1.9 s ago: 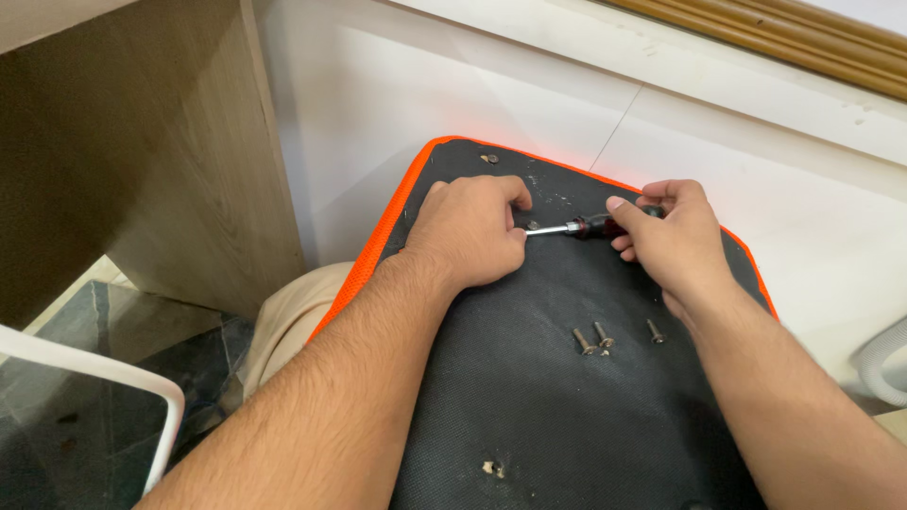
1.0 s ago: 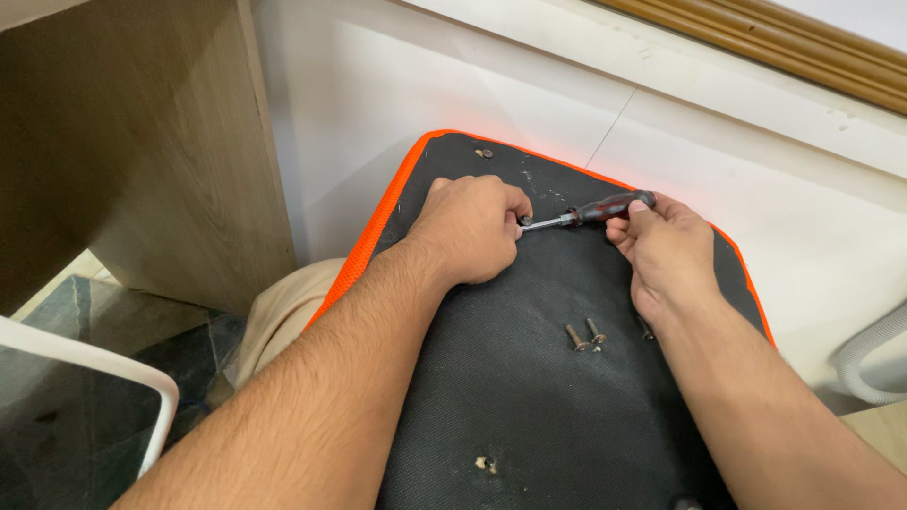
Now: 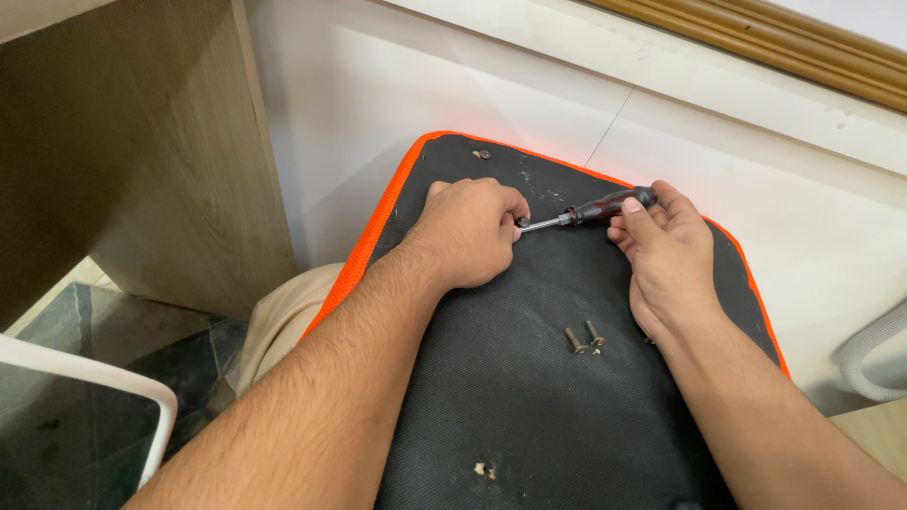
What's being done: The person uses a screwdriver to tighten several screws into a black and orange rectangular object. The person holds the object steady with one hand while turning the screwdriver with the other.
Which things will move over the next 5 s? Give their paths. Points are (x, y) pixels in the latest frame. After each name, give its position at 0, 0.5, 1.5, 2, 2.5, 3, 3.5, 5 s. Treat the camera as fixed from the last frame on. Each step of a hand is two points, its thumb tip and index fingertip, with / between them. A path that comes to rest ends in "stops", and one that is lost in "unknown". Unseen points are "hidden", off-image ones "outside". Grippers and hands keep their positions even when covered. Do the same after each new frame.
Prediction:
right hand: (630, 203)/(652, 185) (602, 210)/(647, 186) (596, 213)/(647, 189) (618, 205)/(637, 200) (591, 221)/(634, 198) (602, 218)/(628, 192) (595, 229)/(618, 203) (611, 217)/(636, 205)

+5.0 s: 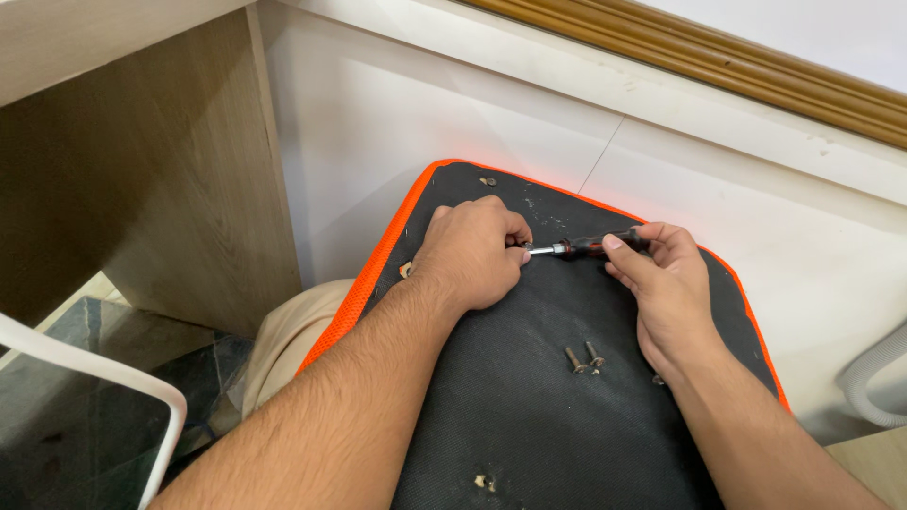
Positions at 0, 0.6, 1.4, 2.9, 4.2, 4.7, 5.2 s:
screwdriver with black and red handle: (577, 248) (575, 248) (576, 246) (572, 255) (665, 247) (626, 247) (619, 246)
left hand: (525, 255)/(523, 250) (526, 255)/(522, 250) (522, 252)/(520, 249) (527, 250)/(522, 245) (533, 251)/(515, 232) (544, 252)/(523, 238) (537, 253)/(518, 243)
right hand: (611, 240)/(635, 228) (620, 228)/(623, 235) (604, 242)/(629, 222) (581, 275)/(604, 250) (744, 219)/(739, 254) (681, 228)/(677, 250) (670, 232)/(670, 248)

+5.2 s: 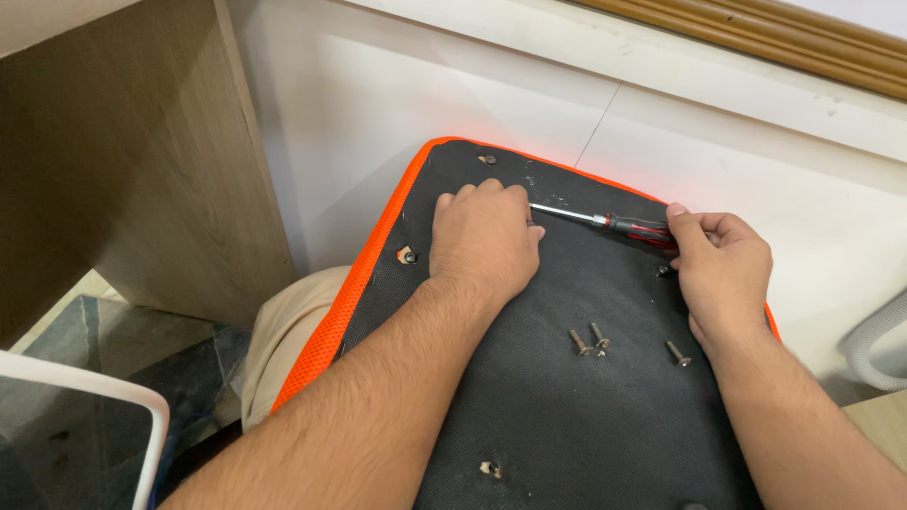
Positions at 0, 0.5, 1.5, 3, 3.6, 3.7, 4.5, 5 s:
screwdriver with black and red handle: (621, 225) (622, 226) (620, 226) (644, 228) (672, 222) (671, 222) (761, 200) (754, 195)
left hand: (537, 236)/(516, 226) (531, 238)/(510, 220) (539, 241)/(526, 214) (524, 230)/(529, 216) (534, 218)/(537, 200) (545, 228)/(547, 211) (662, 342)/(628, 282) (668, 339)/(630, 283)
right hand: (675, 208)/(675, 225) (674, 209)/(686, 221) (676, 207)/(683, 220) (714, 197)/(700, 233) (759, 198)/(736, 224) (762, 196)/(742, 217) outside/(830, 155) outside/(817, 151)

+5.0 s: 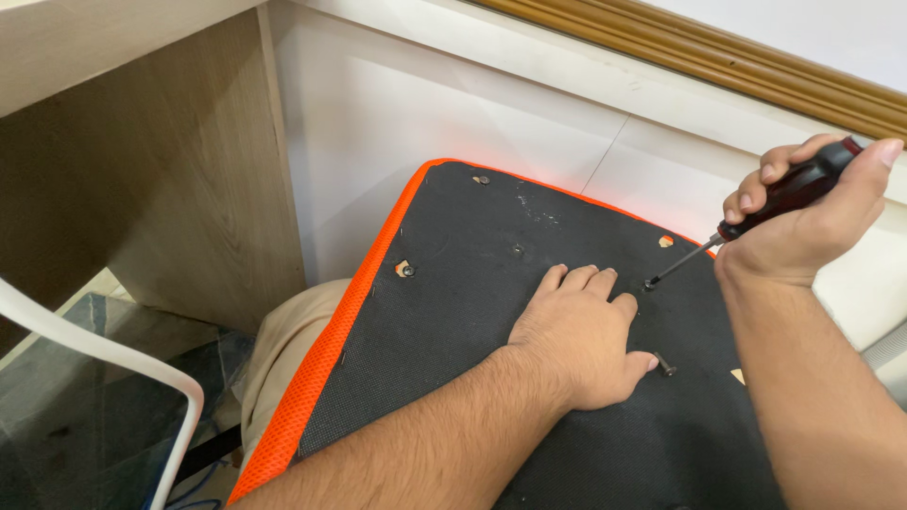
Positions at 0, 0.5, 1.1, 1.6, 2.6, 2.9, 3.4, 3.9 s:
screwdriver with black and red handle: (738, 225) (735, 219) (734, 222) (735, 221) (713, 210) (731, 217) (741, 230) (735, 223)
left hand: (650, 360)/(617, 304) (649, 362)/(618, 305) (648, 362)/(616, 306) (609, 307)/(600, 287) (597, 290)/(586, 276) (596, 290)/(586, 275) (597, 290)/(586, 278) (602, 294)/(593, 274)
right hand: (896, 168)/(798, 187) (889, 143)/(804, 162) outside/(803, 175) (898, 149)/(801, 166) (674, 242)/(674, 236) (679, 254)/(675, 241) (677, 262)/(681, 235) (676, 261)/(667, 256)

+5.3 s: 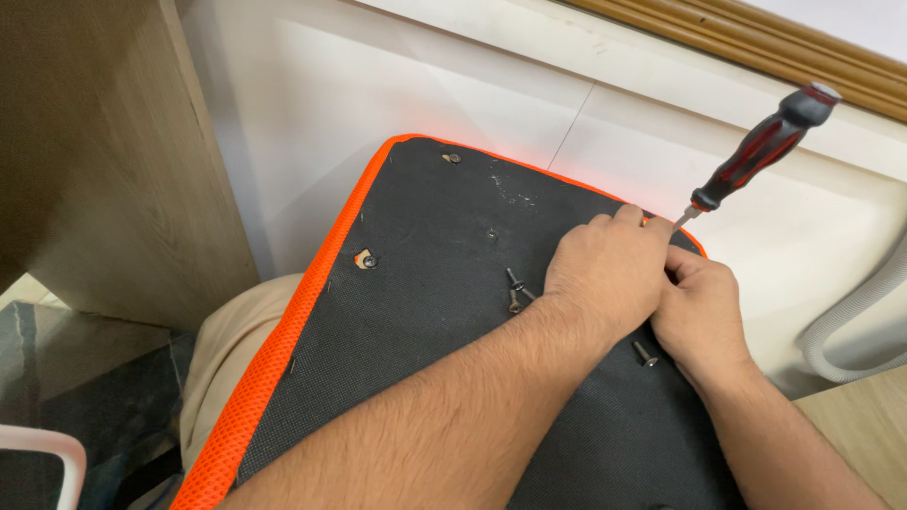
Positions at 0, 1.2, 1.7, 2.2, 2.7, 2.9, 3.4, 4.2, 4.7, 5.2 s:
screwdriver with black and red handle: (710, 194) (725, 209) (702, 208) (703, 213) (708, 213) (695, 200) (632, 168) (516, 173) (524, 185) (579, 241)
left hand: (649, 266)/(645, 240) (681, 239)/(660, 243) (680, 245)/(653, 246) (679, 247)/(652, 245) (672, 238)/(655, 241) (666, 224)/(649, 226) (636, 195)/(626, 195) (542, 214)/(526, 229) (551, 232)/(528, 240) (570, 259)/(550, 263)
right hand: (635, 269)/(626, 263) (643, 264)/(644, 276) (643, 265)/(640, 274) (641, 264)/(643, 265) (637, 271)/(639, 278) (629, 274)/(631, 264) (625, 266)/(626, 258) (634, 277)/(630, 266) (615, 280)/(617, 263) (627, 247)/(638, 209)

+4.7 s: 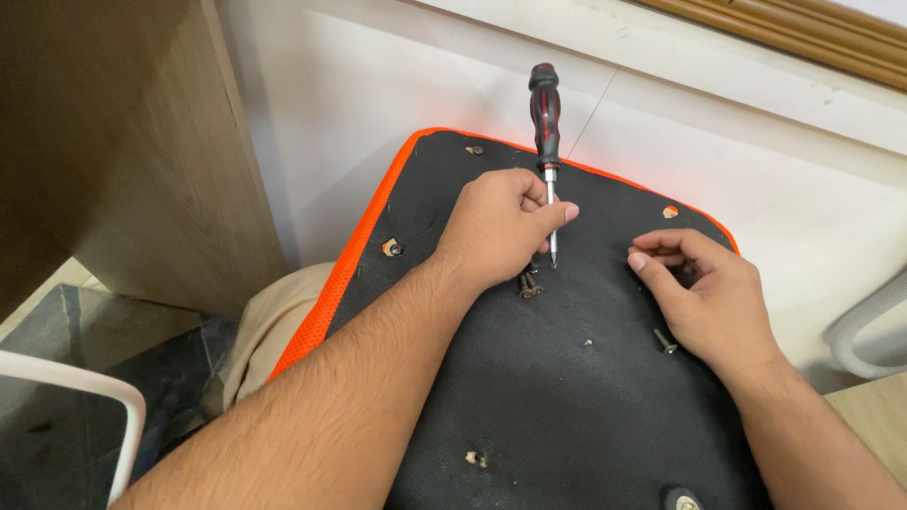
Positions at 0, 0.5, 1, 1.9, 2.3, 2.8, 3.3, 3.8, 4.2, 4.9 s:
screwdriver with black and red handle: (548, 160) (599, 211) (630, 247) (748, 219) (716, 228) (595, 243) (591, 249) stops
left hand: (573, 212)/(551, 221) (592, 238)/(573, 243) (604, 275)/(591, 268) (573, 264)/(562, 250) (607, 274)/(583, 245) (574, 269)/(566, 246) (616, 234)/(602, 241) (644, 239)/(631, 236) (652, 239)/(643, 233) (634, 291)/(627, 253)
right hand: (636, 261)/(638, 245) (649, 227)/(661, 191) (689, 205)/(677, 205) (852, 193)/(834, 183) (823, 197)/(808, 201) (619, 235)/(626, 243) (606, 255)/(608, 235) (624, 244)/(618, 230) (628, 251)/(619, 236) (723, 273)/(727, 261)

